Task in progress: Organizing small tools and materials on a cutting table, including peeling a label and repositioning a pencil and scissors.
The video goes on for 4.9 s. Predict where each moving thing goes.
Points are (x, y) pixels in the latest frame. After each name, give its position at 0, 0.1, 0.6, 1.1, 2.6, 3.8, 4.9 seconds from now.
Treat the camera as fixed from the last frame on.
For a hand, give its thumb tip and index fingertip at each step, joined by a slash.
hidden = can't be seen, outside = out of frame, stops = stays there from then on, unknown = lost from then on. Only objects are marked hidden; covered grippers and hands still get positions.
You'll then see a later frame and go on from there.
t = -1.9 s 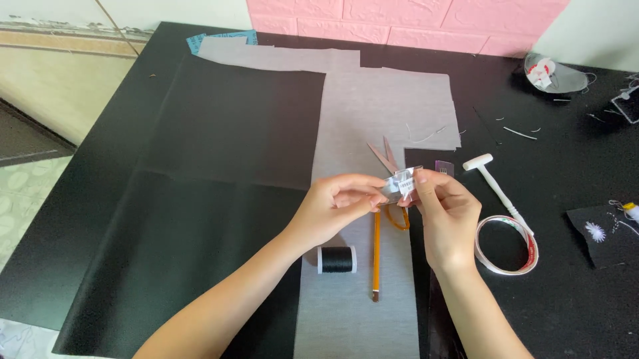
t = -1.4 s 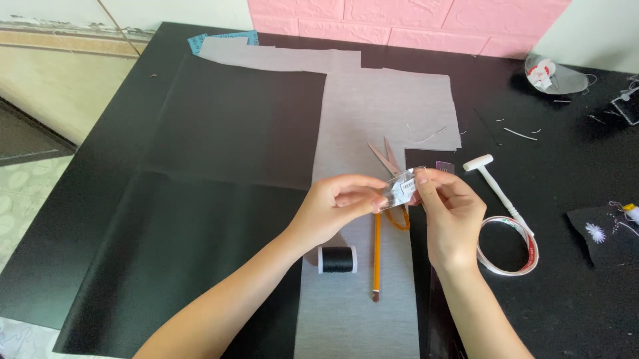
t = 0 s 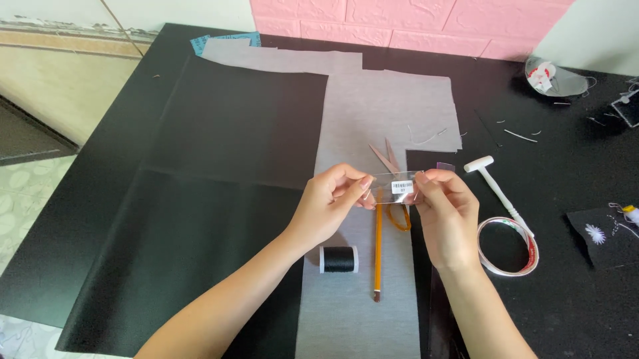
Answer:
small clear plastic bag with white label: (395, 188) (395, 187) (396, 185) (398, 185) (382, 199) (378, 203) (386, 206)
left hand: (370, 183)/(374, 186) (369, 182)/(373, 186) (370, 184)/(373, 187) (373, 185)/(376, 187) (375, 191)/(380, 187) (377, 190)/(378, 189) (380, 197)/(383, 192)
right hand: (423, 175)/(415, 175) (422, 176)/(414, 176) (423, 174)/(418, 171) (427, 173)/(421, 167) (400, 188)/(383, 190) (387, 194)/(378, 193) (391, 188)/(388, 197)

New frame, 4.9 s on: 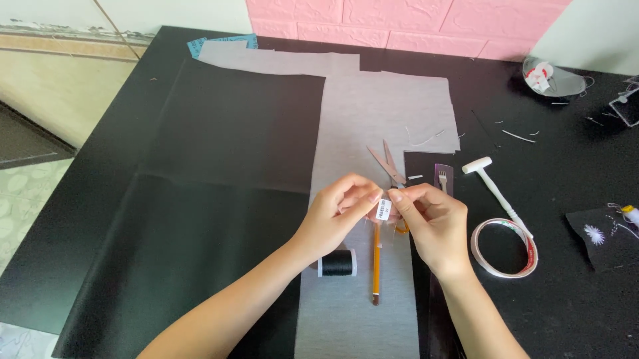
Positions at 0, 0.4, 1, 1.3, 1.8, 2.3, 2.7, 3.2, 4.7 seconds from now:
left hand: (377, 200)/(380, 195) (378, 199)/(378, 191) (377, 187)/(380, 183) (373, 186)/(377, 185) (373, 187)/(376, 186) (371, 189)/(374, 184) (376, 190)/(380, 184) (375, 191)/(378, 182) (371, 190)/(375, 180)
right hand: (388, 190)/(385, 199) (403, 181)/(382, 195) (388, 198)/(381, 187) (385, 196)/(376, 193) (390, 197)/(382, 202) (379, 196)/(374, 189) (379, 196)/(377, 190) (383, 195)/(379, 189) (376, 204)/(373, 193)

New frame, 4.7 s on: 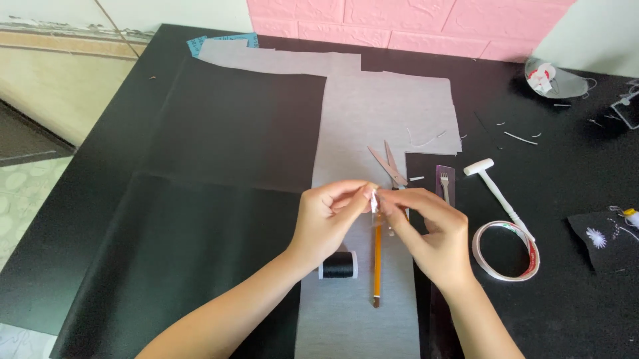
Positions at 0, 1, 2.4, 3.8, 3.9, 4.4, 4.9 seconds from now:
small clear plastic bag with white label: (375, 203) (384, 203) (384, 203) (381, 195) (382, 196) (383, 192) (378, 189)
left hand: (374, 192)/(378, 183) (385, 198)/(387, 188) (381, 197)/(382, 195) (374, 189)/(376, 178) (375, 191)/(376, 180) (381, 197)/(384, 189) (377, 195)/(378, 188)
right hand: (379, 207)/(376, 196) (380, 203)/(386, 198) (382, 203)/(383, 201) (382, 204)/(382, 192) stops

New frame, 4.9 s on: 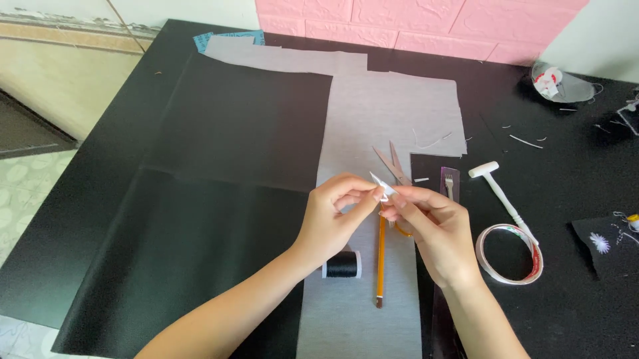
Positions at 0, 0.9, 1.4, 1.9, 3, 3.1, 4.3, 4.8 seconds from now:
small clear plastic bag with white label: (384, 189) (380, 189) (369, 175) (366, 171) (373, 179) (383, 191) (386, 196) (383, 190)
left hand: (384, 195)/(385, 188) (387, 197)/(386, 190) (357, 167)/(370, 174) (356, 169)/(369, 172) (368, 180)/(373, 178) (375, 187)/(382, 186) (383, 197)/(393, 188) (380, 191)/(386, 188)
right hand: (394, 201)/(390, 188) (397, 201)/(387, 201) (404, 209)/(405, 195) (386, 212)/(385, 185) (383, 212)/(394, 182) (380, 213)/(383, 185) (385, 212)/(383, 196) (387, 210)/(400, 183)

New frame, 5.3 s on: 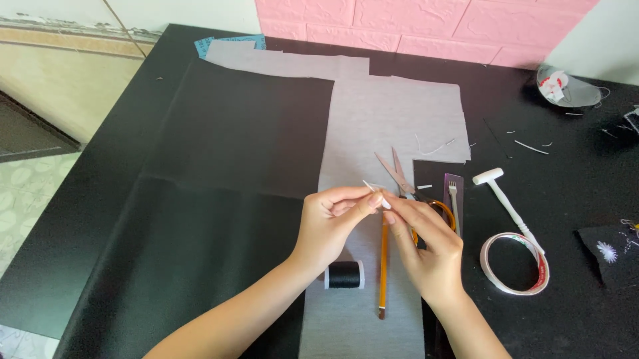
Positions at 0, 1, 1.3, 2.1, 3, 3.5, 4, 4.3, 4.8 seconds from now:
small clear plastic bag with white label: (381, 198) (365, 183) (364, 180) (381, 195) (372, 187) (384, 195) (377, 192) stops
left hand: (377, 202)/(381, 189) (358, 180)/(366, 181) (355, 177)/(365, 181) (367, 190)/(375, 185) (360, 185)/(368, 177) (370, 192)/(378, 185) (365, 191)/(377, 188) stops
right hand: (389, 217)/(384, 196) (419, 214)/(419, 203) (409, 214)/(410, 203) (385, 219)/(390, 200) (399, 213)/(399, 197) (404, 207)/(395, 200) (392, 216)/(381, 203) (396, 215)/(382, 208) (394, 214)/(376, 210)

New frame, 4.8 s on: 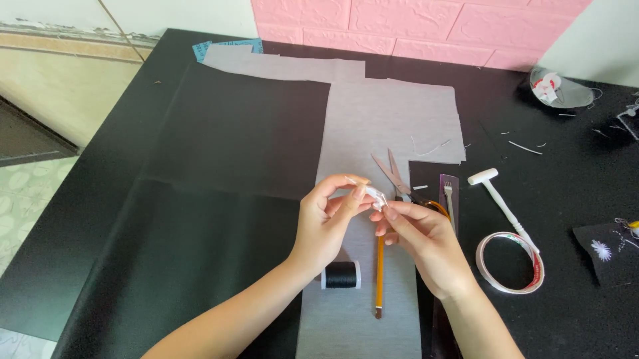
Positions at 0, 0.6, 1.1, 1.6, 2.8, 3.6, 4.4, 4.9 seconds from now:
small clear plastic bag with white label: (374, 194) (368, 186) (380, 195) (376, 194) (384, 196) (383, 196) (388, 205) (360, 173)
left hand: (361, 192)/(368, 186) (354, 185)/(361, 176) (362, 191)/(369, 183) (363, 192)/(370, 186) (364, 186)/(372, 188) (368, 193)/(377, 191) (371, 195)/(383, 194) (343, 167)/(349, 179)
right hand: (390, 213)/(372, 210) (392, 212)/(397, 195) (386, 215)/(389, 197) (398, 211)/(390, 199) (395, 211)/(389, 209) (399, 214)/(402, 204) (400, 222)/(399, 211) (353, 235)/(357, 215)

